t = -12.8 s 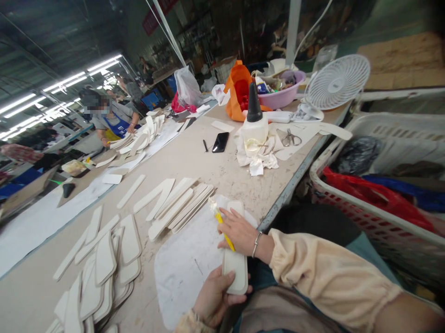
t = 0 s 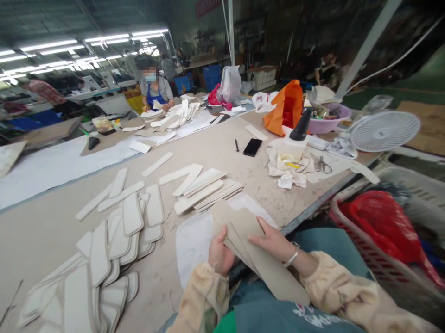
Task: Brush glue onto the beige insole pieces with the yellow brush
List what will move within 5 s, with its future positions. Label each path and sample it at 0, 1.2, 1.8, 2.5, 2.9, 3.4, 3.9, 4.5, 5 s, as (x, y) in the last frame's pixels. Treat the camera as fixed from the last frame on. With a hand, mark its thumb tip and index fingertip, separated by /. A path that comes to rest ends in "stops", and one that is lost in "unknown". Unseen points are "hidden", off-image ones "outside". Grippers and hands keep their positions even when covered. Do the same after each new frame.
stack of beige insole pieces: (256, 250) (242, 233) (245, 229) (250, 229) (248, 236) (248, 235) (247, 232) (236, 237) (233, 226)
left hand: (227, 224)/(234, 219) (226, 230)/(222, 218) (224, 224)/(226, 220) (231, 229)/(227, 219) (231, 227)/(228, 220) (229, 225)/(223, 217) (229, 226)/(223, 219) (221, 224)/(215, 213) (217, 248)/(207, 220)
right hand: (250, 237)/(249, 221) (243, 214)/(239, 213) (249, 199)/(249, 196) (245, 202)/(239, 204) (226, 216)/(230, 215) (268, 201)/(265, 186) (232, 244)/(230, 234) (249, 258)/(245, 242) (255, 222)/(250, 223)

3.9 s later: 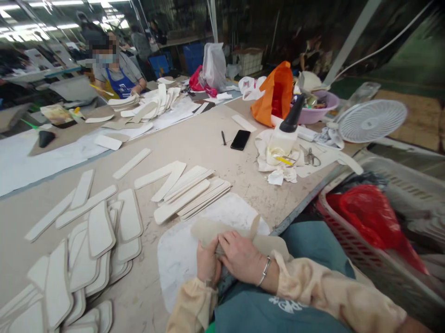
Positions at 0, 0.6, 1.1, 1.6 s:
stack of beige insole pieces: (238, 240) (226, 250) (222, 235) (230, 233)
left hand: (218, 236)/(211, 226) (207, 239)/(201, 224) (203, 268)/(192, 232) (242, 282)/(216, 237)
right hand: (222, 256)/(220, 243) (241, 272)/(236, 251) (246, 227)/(241, 228) (245, 228)/(241, 228)

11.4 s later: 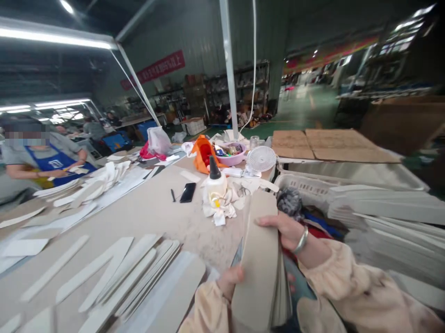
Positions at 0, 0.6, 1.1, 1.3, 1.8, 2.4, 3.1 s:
stack of beige insole pieces: (261, 259) (202, 310) (203, 317) (205, 320) (178, 322) (181, 327) (193, 230)
right hand: (257, 222)/(252, 216) (196, 262)/(199, 244) (199, 260)/(201, 257) (199, 275)/(203, 258) (207, 263)/(209, 258) (196, 332)/outside (207, 237)/(205, 229)

